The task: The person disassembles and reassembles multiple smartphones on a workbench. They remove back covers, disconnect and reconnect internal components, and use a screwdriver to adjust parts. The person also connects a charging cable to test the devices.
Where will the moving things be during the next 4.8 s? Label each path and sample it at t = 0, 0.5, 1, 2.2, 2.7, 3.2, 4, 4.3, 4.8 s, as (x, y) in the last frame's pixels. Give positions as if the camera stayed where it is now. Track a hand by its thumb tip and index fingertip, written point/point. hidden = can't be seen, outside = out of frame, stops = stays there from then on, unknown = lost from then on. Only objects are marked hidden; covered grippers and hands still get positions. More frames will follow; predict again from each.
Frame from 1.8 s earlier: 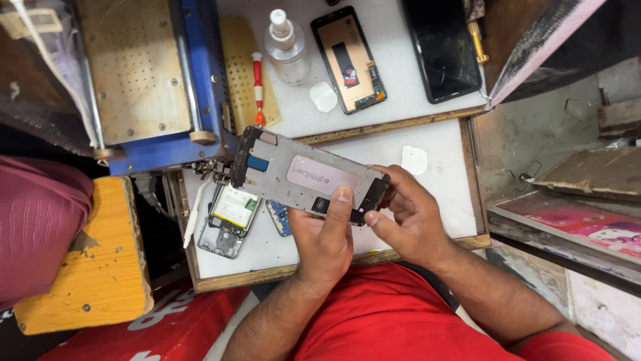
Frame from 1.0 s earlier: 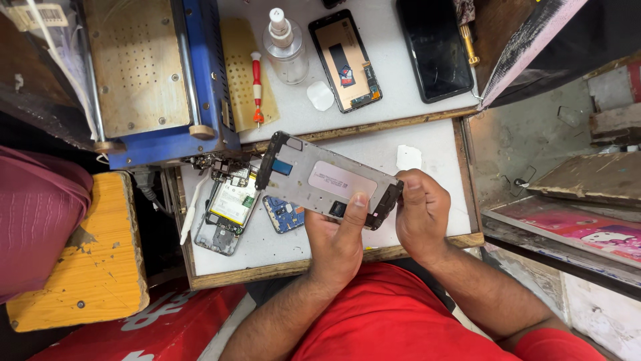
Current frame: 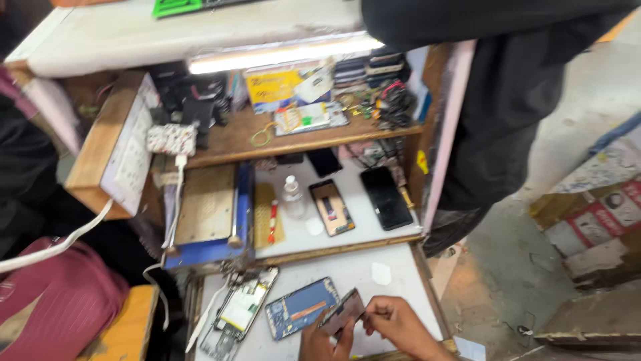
phone chassis with blue circuit board and battery: (340, 313) (349, 318) (358, 317) (360, 330) (368, 324) (360, 328) (360, 334) (371, 332) (372, 309)
left hand: (350, 323)/(349, 312) (358, 318)/(358, 309) (337, 347)/(337, 329) outside/(335, 328) (367, 353)/(343, 325) (358, 324)/(360, 310) (361, 318)/(357, 306) (340, 330)/(339, 317) outside/(345, 340)
right hand: (368, 319)/(366, 324) (358, 316)/(359, 322) (430, 320)/(427, 339) (466, 309)/(464, 322) (391, 343)/(395, 309) (369, 352)/(359, 322) (371, 358)/(361, 327) (382, 341)/(370, 315) (387, 325)/(378, 297)

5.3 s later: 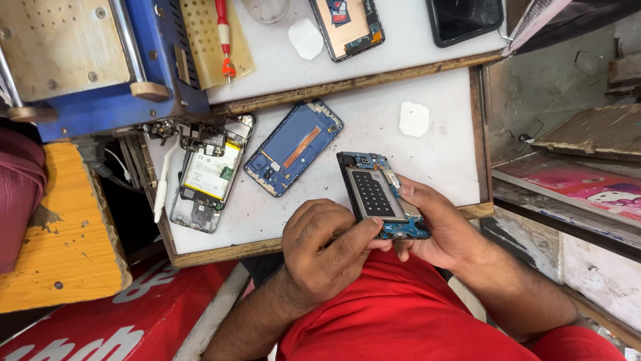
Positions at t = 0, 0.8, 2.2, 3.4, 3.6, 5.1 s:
phone chassis with blue circuit board and battery: (383, 196) (424, 142) (409, 145) (423, 148) (428, 156) hidden
phone display panel with copper backing: (347, 22) (347, 22) (347, 22) outside outside (426, 185)
left hand: (394, 240)/(381, 220) (342, 180)/(325, 138) (396, 65)/(397, 22) outside outside (412, 171)/(421, 149)
right hand: (408, 185)/(370, 176) (432, 171)/(425, 146) (424, 164)/(423, 127) (440, 165)/(446, 146) (444, 173)/(448, 156) (426, 160)/(402, 140)

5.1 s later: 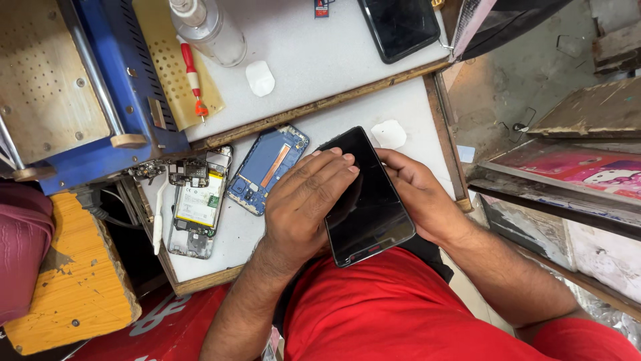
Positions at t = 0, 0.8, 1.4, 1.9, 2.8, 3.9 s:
phone chassis with blue circuit board and battery: hidden (380, 223) (385, 212) (388, 213) (392, 212) (405, 188)
phone display panel with copper backing: (365, 197) (395, 178) (403, 180) (417, 171) (429, 172) (394, 173)
left hand: (355, 185)/(354, 166) (349, 176)/(361, 151) (357, 186)/(362, 156) (353, 185)/(369, 154) (364, 182)/(381, 148) (361, 207)/(382, 184)
right hand: (381, 171)/(359, 155) (407, 165)/(387, 156) (413, 154)/(396, 144) (413, 154)/(403, 141) (418, 160)/(409, 141) (422, 136)/(401, 126)

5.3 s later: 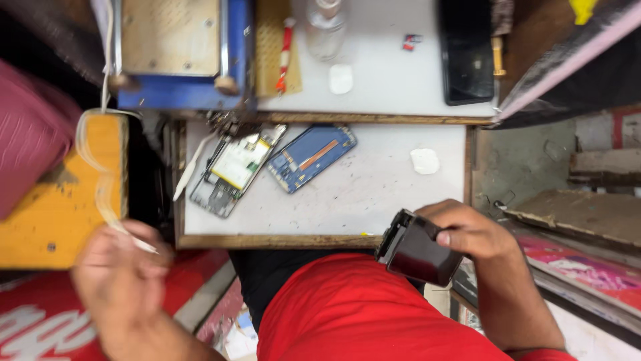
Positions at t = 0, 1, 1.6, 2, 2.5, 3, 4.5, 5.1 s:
phone chassis with blue circuit board and battery: (399, 239) (395, 305) (392, 301) (391, 308) (397, 251) (414, 251) (411, 217) (383, 227)
phone display panel with copper backing: (426, 253) (412, 306) (410, 304) (413, 305) (416, 239) (428, 243) (395, 202) (375, 210)
white charging cable: (98, 170) (224, 224) (230, 223) (237, 220) (256, 188) (245, 189) (239, 160) (239, 160)
left hand: (131, 230)/(148, 236) (368, 305)/(364, 294) (368, 307)/(365, 299) (364, 306)/(366, 295) (351, 243)/(355, 224) (391, 229)/(394, 214) (368, 217)/(364, 217) (341, 222)/(341, 227)
right hand: (444, 242)/(437, 252) (429, 287)/(429, 290) (427, 283)/(429, 287) (426, 284)/(422, 288) (422, 225)/(413, 235) (420, 218)/(385, 235) (451, 226)/(450, 220) (405, 227)/(407, 218)

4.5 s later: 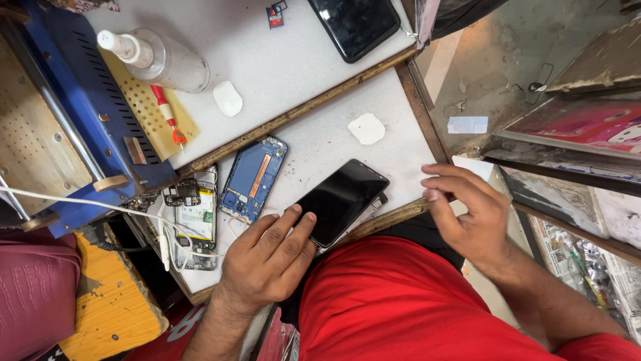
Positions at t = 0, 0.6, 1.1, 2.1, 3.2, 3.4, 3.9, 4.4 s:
phone chassis with blue circuit board and battery: (363, 213) (349, 223) (356, 230) (360, 228) (356, 230) stops
left hand: (311, 235)/(306, 236) (296, 242)/(297, 246) (307, 246)/(306, 249) (295, 243)/(290, 238) (322, 257)/(307, 236) (317, 255)/(304, 236) (307, 248)/(299, 234) (309, 250)/(300, 239)
right hand: (430, 190)/(427, 182) (383, 205)/(377, 199) (388, 218)/(382, 214) (391, 217)/(386, 211) (390, 218)/(384, 211) (392, 219)/(384, 211) (387, 224)/(381, 210) (389, 224)/(386, 206)

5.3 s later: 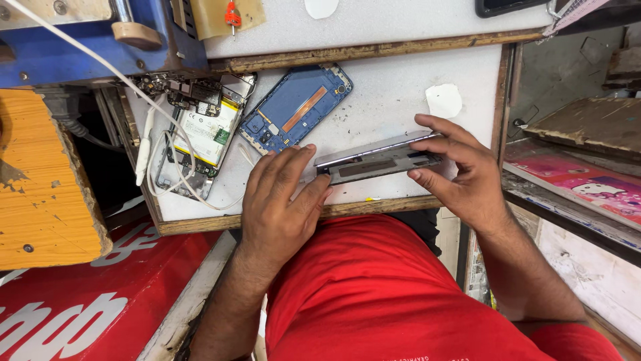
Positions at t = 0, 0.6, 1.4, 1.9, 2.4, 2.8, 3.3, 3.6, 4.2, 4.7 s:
phone chassis with blue circuit board and battery: (381, 168) (383, 191) (380, 190) (394, 190) (397, 190) (399, 189) (414, 186) (399, 189) (412, 184) (396, 189)
left hand: (330, 190)/(325, 174) (326, 205)/(325, 201) (326, 205)/(318, 193) (374, 196)/(371, 184) (381, 193)/(380, 184) (382, 191)/(379, 182) (416, 190)/(381, 186) (377, 194)/(379, 180) (415, 185)/(383, 183) (379, 196)/(378, 184)
right hand: (410, 178)/(413, 148) (421, 196)/(424, 182) (422, 194)/(422, 177) (423, 196)/(423, 180) (420, 197)/(419, 183) (420, 195)/(420, 183) (418, 197)/(417, 183) (421, 197)/(420, 184) (417, 194)/(417, 180) (415, 196)/(415, 183)

